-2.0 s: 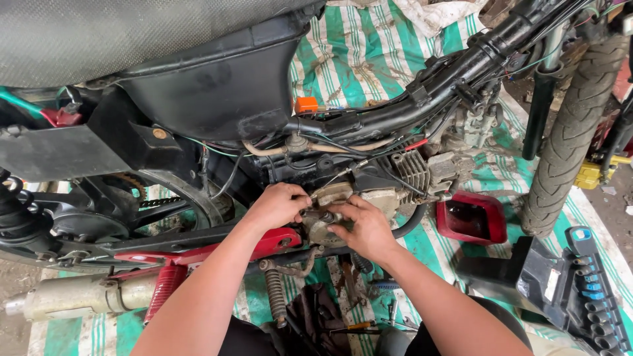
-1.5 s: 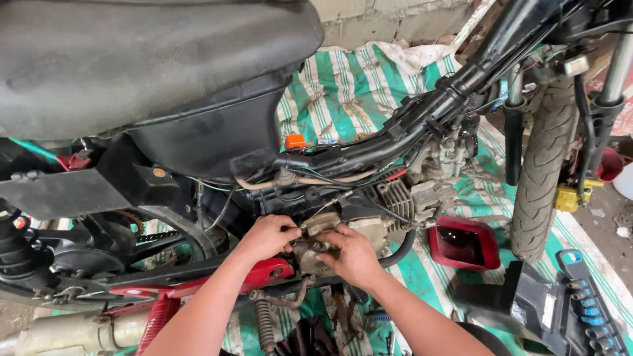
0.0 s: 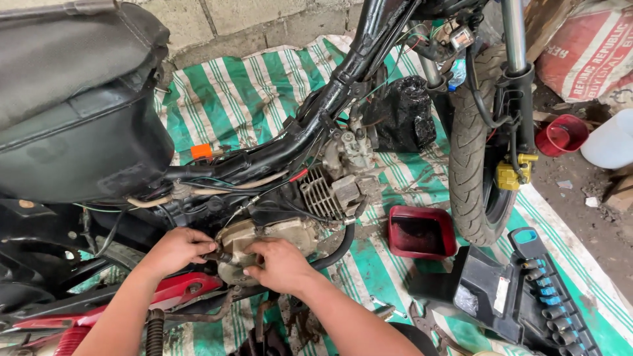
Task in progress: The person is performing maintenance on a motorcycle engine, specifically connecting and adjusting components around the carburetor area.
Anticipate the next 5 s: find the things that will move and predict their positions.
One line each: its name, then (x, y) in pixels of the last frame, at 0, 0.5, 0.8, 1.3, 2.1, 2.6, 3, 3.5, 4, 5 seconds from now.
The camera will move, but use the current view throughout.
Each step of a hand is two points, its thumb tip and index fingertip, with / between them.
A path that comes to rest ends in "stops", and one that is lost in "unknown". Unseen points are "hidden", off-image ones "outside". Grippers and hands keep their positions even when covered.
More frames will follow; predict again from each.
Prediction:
black clutch cable with metal adjuster and red sleeve: (251, 202) (254, 201) (256, 202) (245, 204) stops
left hand: (218, 246)/(218, 246) (216, 248)/(217, 246) (217, 243)/(218, 245) (197, 245)/(208, 248) (190, 249)/(203, 249) (195, 249)/(207, 251) stops
right hand: (245, 271)/(246, 252) (249, 267)/(245, 250) (254, 266)/(249, 242) (253, 263)/(252, 241) stops

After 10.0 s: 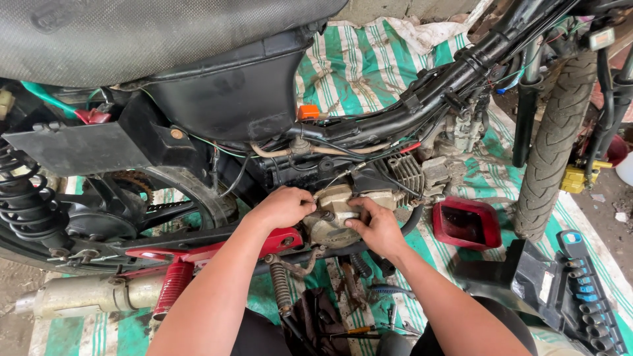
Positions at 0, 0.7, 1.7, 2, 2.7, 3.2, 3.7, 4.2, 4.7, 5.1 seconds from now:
left hand: (312, 205)/(313, 206) (312, 205)/(312, 206) (312, 204)/(312, 206) (312, 205)/(312, 207) (312, 205)/(311, 207) (311, 204)/(311, 206) (307, 200)/(303, 197) (306, 192)/(308, 193) stops
right hand: (346, 224)/(349, 205) (346, 224)/(349, 204) (347, 224)/(349, 204) (347, 224)/(349, 204) (347, 224)/(349, 205) (347, 224)/(349, 204) (359, 201)/(360, 192) (373, 164)/(377, 162) (379, 158)/(377, 160) (381, 157)/(379, 160)

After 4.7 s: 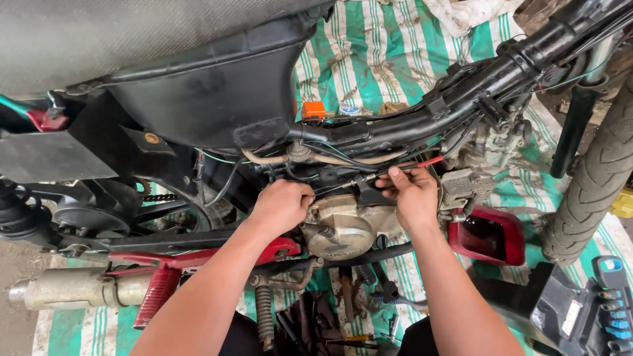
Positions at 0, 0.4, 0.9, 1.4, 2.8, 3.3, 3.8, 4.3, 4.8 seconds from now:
black clutch cable with metal adjuster and red sleeve: (369, 178) (370, 177) (381, 196) (396, 221) (395, 211) (394, 213) (392, 212) (390, 210) (382, 198)
left hand: (305, 198)/(311, 200) (305, 199)/(311, 201) (312, 226)/(318, 228) (379, 252)/(371, 241) (374, 234)/(375, 240) (375, 233)/(377, 238) (374, 223)/(378, 220) (374, 237)/(370, 220) (364, 222)/(361, 210)
right hand: (394, 168)/(391, 170) (397, 166)/(393, 169) (406, 178)/(402, 179) (403, 218)/(407, 196) (417, 196)/(399, 205) (399, 205)/(392, 203) (396, 203)/(392, 204) (396, 201)/(393, 205) (389, 189)/(389, 196)

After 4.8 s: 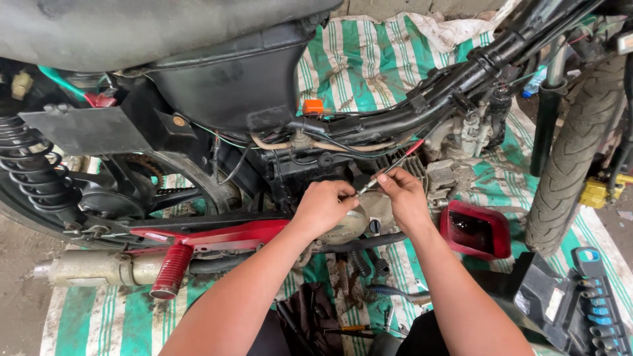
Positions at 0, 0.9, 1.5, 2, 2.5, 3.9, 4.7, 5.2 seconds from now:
black clutch cable with metal adjuster and red sleeve: (373, 182) (371, 161) (365, 162) (365, 162) (364, 166) (366, 163) stops
left hand: (357, 201)/(355, 192) (354, 172)/(355, 171) (349, 175)/(348, 177) (350, 177)/(348, 180) (350, 182)/(345, 172) (343, 177)/(344, 180) (322, 179)/(326, 182) (318, 197)/(321, 195)
right hand: (379, 175)/(379, 181) (385, 152)/(383, 158) (378, 152)/(376, 158) (376, 151)/(375, 157) (376, 155)/(378, 163) (384, 153)/(382, 161) stops

